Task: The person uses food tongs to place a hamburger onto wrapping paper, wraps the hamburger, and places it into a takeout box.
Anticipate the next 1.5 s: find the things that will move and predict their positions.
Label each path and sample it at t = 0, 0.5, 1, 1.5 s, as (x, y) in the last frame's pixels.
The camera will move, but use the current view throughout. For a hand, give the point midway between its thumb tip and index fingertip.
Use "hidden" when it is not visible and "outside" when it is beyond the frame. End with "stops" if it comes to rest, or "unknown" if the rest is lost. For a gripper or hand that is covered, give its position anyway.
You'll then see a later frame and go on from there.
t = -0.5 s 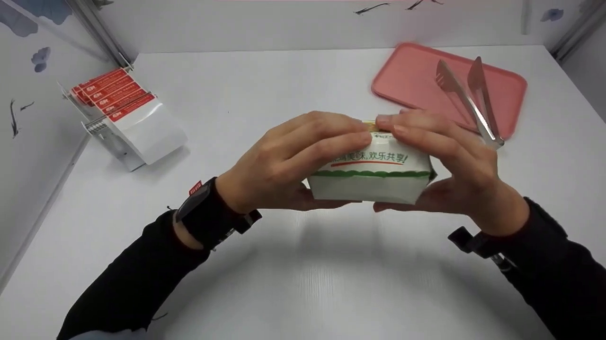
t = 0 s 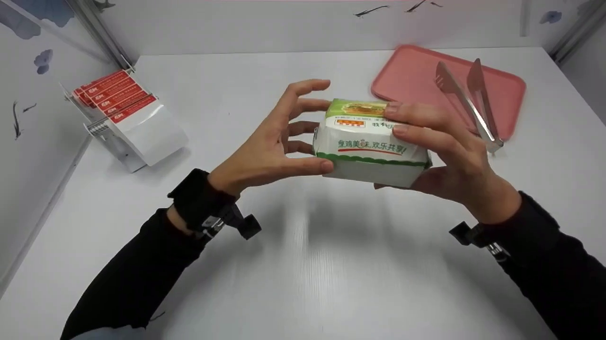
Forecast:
green and white burger takeout box: (372, 144) (354, 134) (344, 138) (343, 142)
left hand: (337, 125) (328, 137) (329, 146) (330, 149)
right hand: (391, 158) (385, 147) (371, 149) (367, 151)

